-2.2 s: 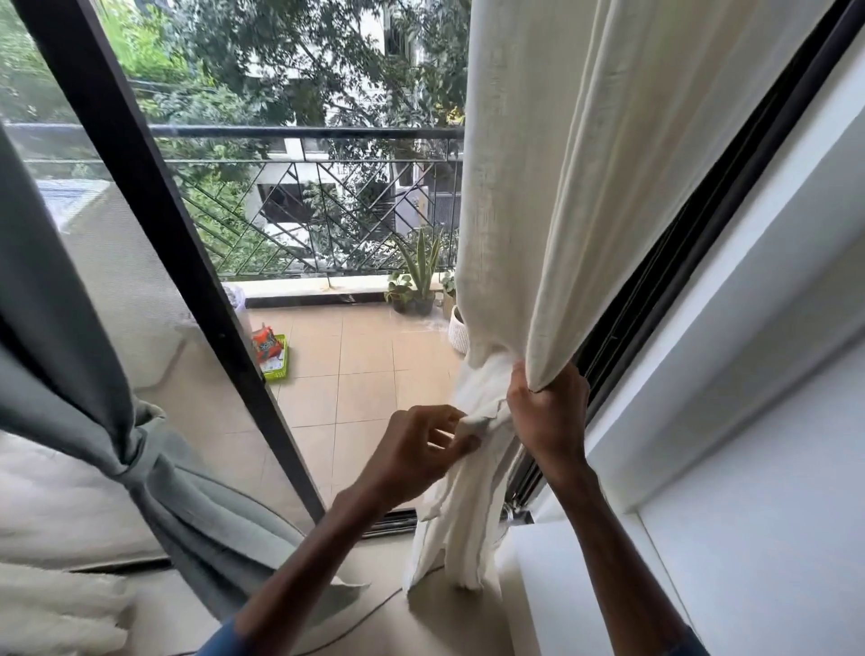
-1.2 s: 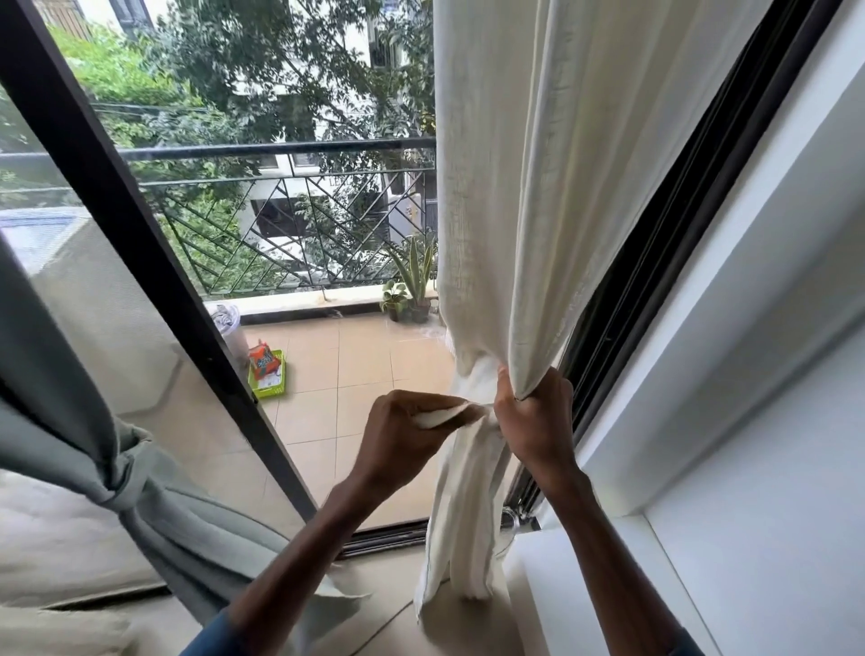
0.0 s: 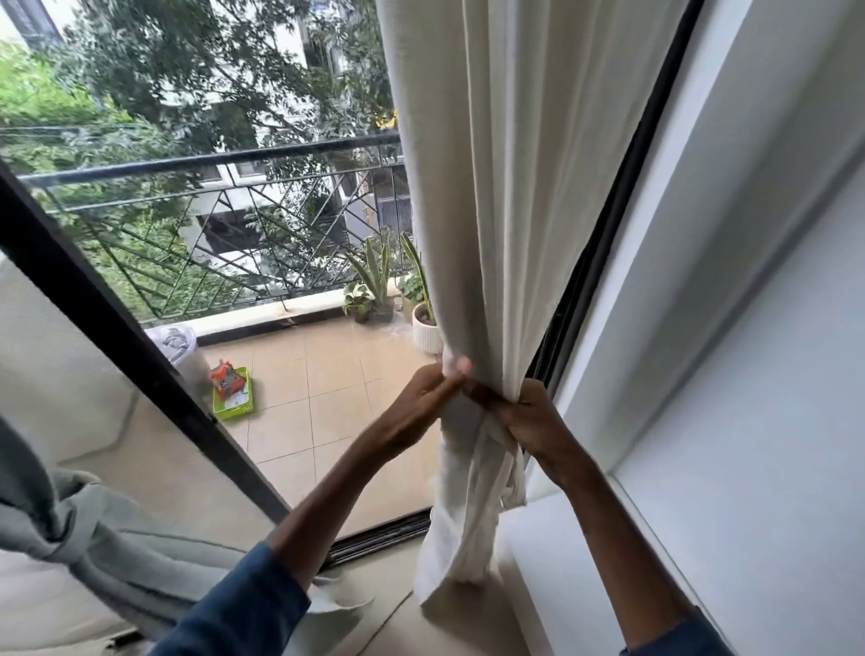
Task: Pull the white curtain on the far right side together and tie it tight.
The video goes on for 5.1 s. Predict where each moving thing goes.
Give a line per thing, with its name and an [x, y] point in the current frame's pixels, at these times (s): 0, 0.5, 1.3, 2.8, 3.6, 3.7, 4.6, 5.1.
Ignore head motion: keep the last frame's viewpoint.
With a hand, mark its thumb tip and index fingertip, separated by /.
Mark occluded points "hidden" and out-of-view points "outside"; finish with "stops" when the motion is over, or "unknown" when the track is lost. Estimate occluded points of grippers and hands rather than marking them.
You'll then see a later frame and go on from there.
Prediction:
white curtain: [487, 277] [465, 276] [475, 282] [432, 299] [436, 304] [438, 304] [423, 292] [442, 302]
white fabric tie strap: [511, 460] [502, 454] [514, 402] [436, 411] [453, 424] [456, 425] [455, 408] [467, 407]
left hand: [474, 357]/[491, 381] [474, 360]/[461, 348] [476, 385]/[475, 375] [427, 401]/[409, 422] [446, 425]/[448, 385] [445, 428]/[456, 396] [448, 367]/[449, 373] [441, 411]/[451, 395]
right hand: [472, 388]/[473, 402] [468, 425]/[474, 415] [507, 383]/[507, 386] [420, 399]/[454, 416] [434, 435]/[446, 402] [437, 427]/[458, 395] [478, 412]/[476, 413] [485, 394]/[480, 392]

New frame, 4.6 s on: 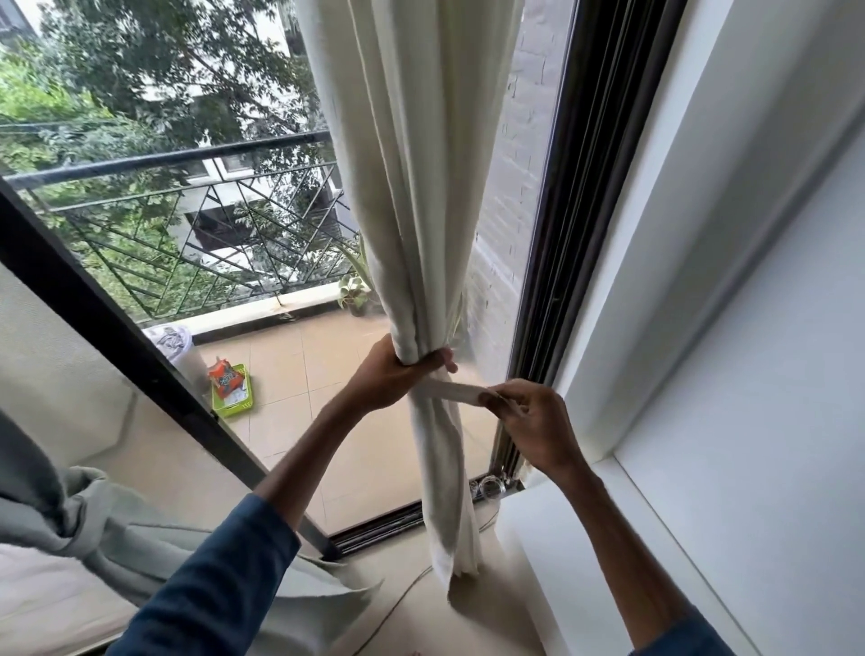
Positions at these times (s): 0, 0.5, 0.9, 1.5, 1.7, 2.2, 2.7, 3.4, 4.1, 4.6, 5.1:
white curtain: [422, 277] [440, 287] [442, 295] [432, 290] [442, 293] [414, 283] [442, 280] [435, 275] [424, 269] [428, 270] [408, 269]
white fabric tie strap: [457, 392] [472, 390] [451, 421] [441, 407] [439, 414] [414, 402] [425, 393] [421, 399] [422, 379] [422, 379] [408, 379]
left hand: [449, 351]/[450, 358] [444, 395]/[453, 380] [446, 415]/[457, 402] [423, 414]/[438, 406] [441, 418]/[443, 405] [421, 406]/[385, 410] [408, 398]/[399, 390] [413, 415]/[422, 400] [431, 384]/[431, 361] [416, 386]/[431, 380] [405, 375]/[409, 362]
right hand: [480, 395]/[478, 396] [487, 378]/[481, 375] [450, 414]/[455, 410] [452, 388]/[453, 376] [459, 360]/[449, 357] [432, 394]/[423, 388] [425, 385]/[442, 377] [419, 372]/[447, 382] [417, 378]/[433, 380] [401, 366]/[443, 364] [411, 389]/[424, 367]

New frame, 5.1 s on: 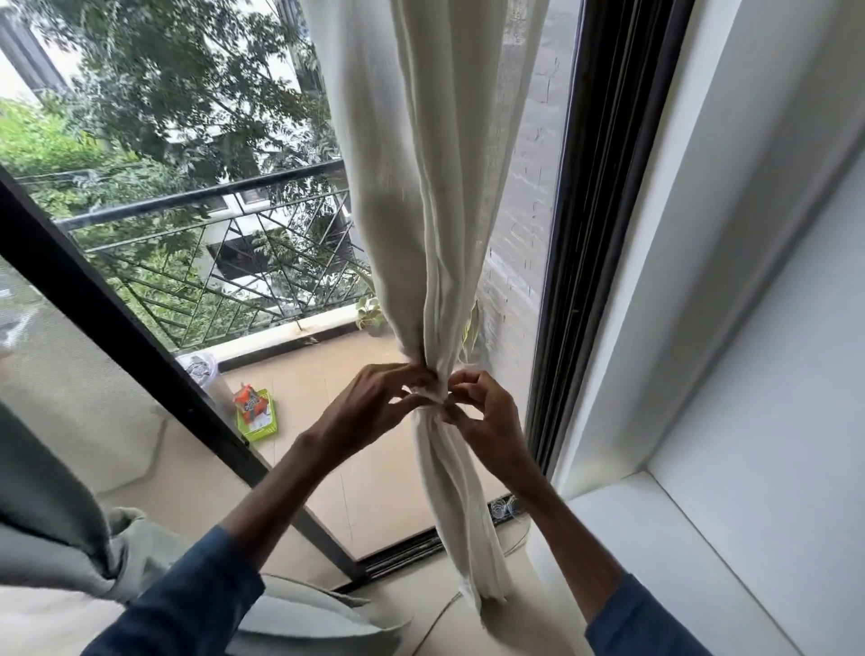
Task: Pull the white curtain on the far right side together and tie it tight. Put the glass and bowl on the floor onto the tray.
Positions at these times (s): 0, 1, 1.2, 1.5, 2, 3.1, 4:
white curtain: [430, 291] [436, 296] [438, 297] [439, 301] [445, 294] [441, 329] [377, 497]
white fabric tie strap: [432, 398] [438, 402] [441, 404] [445, 414] [444, 398] [473, 414] [473, 414]
left hand: [431, 395]/[435, 382] [445, 393]/[435, 390] [448, 397]/[410, 357] [448, 396]/[440, 391] [451, 386]/[439, 381] [553, 491]/[552, 474] [494, 491]/[488, 484]
right hand: [438, 408]/[449, 386] [458, 403]/[452, 398] [458, 406]/[458, 395] [452, 413]/[460, 386] [452, 395]/[468, 395] [567, 473]/[566, 468] [544, 493]/[539, 492]

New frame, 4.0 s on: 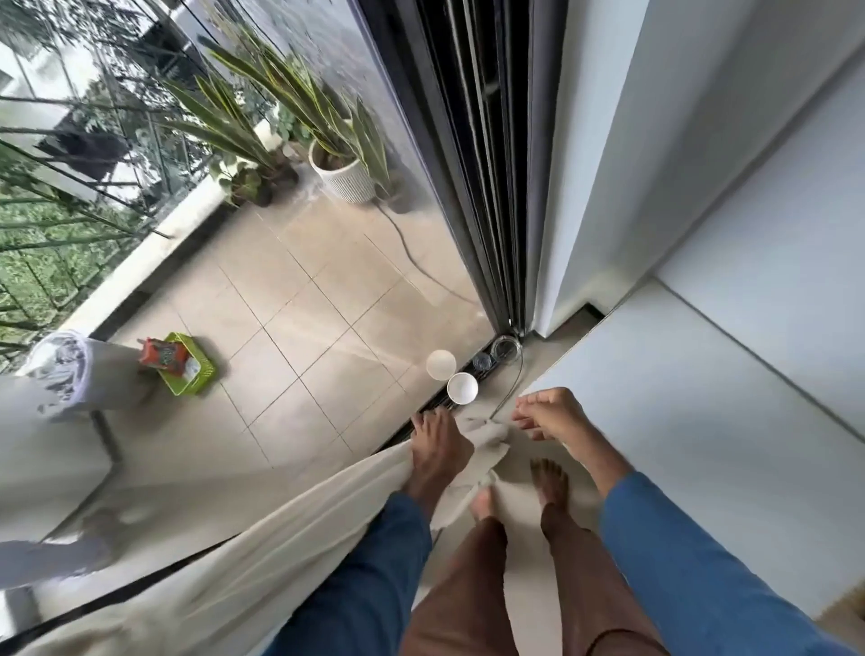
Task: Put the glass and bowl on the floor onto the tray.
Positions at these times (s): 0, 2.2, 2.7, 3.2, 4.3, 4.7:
white curtain: [284, 548] [357, 429] [296, 473] [188, 542] [438, 312] [438, 312]
small clear glass: [482, 363] [477, 369] [460, 383] [493, 464] outside outside
clear glass bowl: [506, 350] [500, 363] [494, 368] [590, 481] outside outside
left hand: [456, 440]/[447, 425] [477, 375]/[476, 380] [452, 398]/[459, 402] [476, 491]/[489, 499] outside outside
right hand: [526, 414]/[519, 412] [498, 372]/[494, 375] [495, 383]/[483, 392] [581, 482]/[562, 508] outside outside

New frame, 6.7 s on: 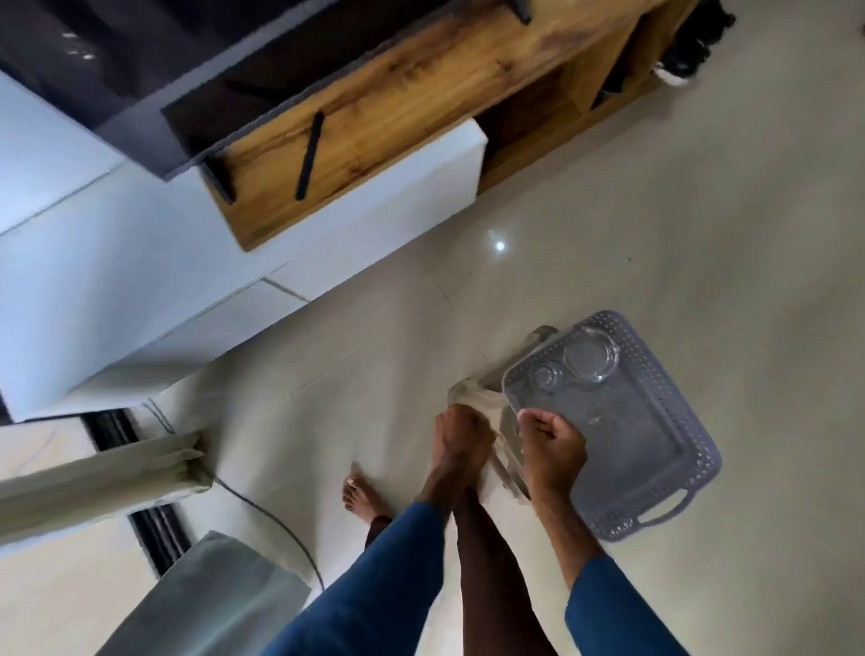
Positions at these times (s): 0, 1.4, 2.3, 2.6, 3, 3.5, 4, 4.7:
white curtain: [95, 487] outside outside outside outside outside [0, 458] [0, 458]
white bowl: [99, 466] [99, 466] [99, 466] [109, 468] [103, 464] [3, 460] outside [314, 578]
left hand: [479, 433]/[486, 444] outside [94, 504]/[101, 507] [121, 498]/[123, 503] unknown
right hand: [527, 416]/[525, 413] outside [104, 462]/[111, 465] [119, 464]/[139, 458] [119, 460]/[134, 455] [35, 461]/[47, 479] outside [348, 598]/[330, 615]

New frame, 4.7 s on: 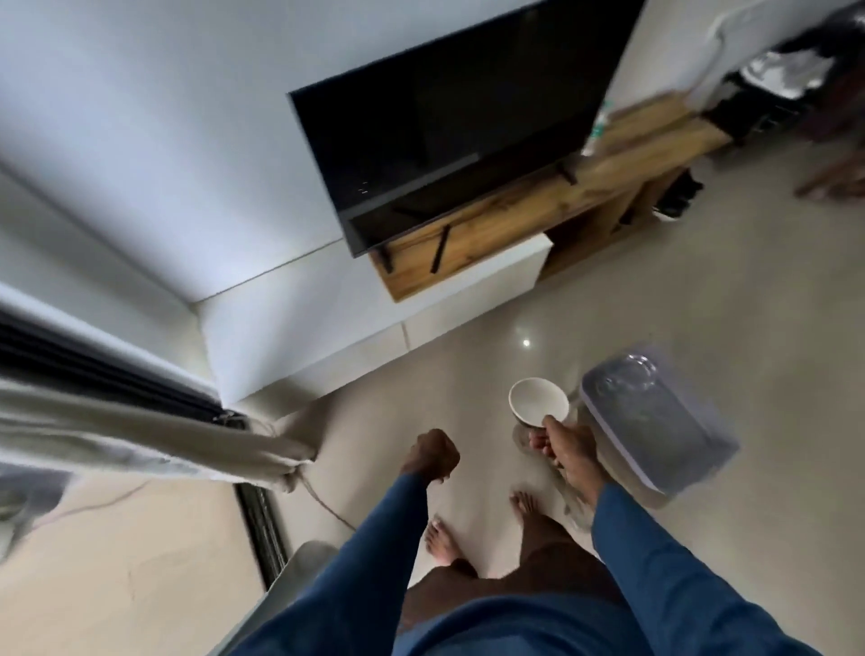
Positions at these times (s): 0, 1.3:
white bowl: [538, 402] [645, 396]
left hand: [440, 459]/[451, 468] [615, 421]/[604, 407]
right hand: [546, 426]/[534, 439] [634, 425]/[627, 436]

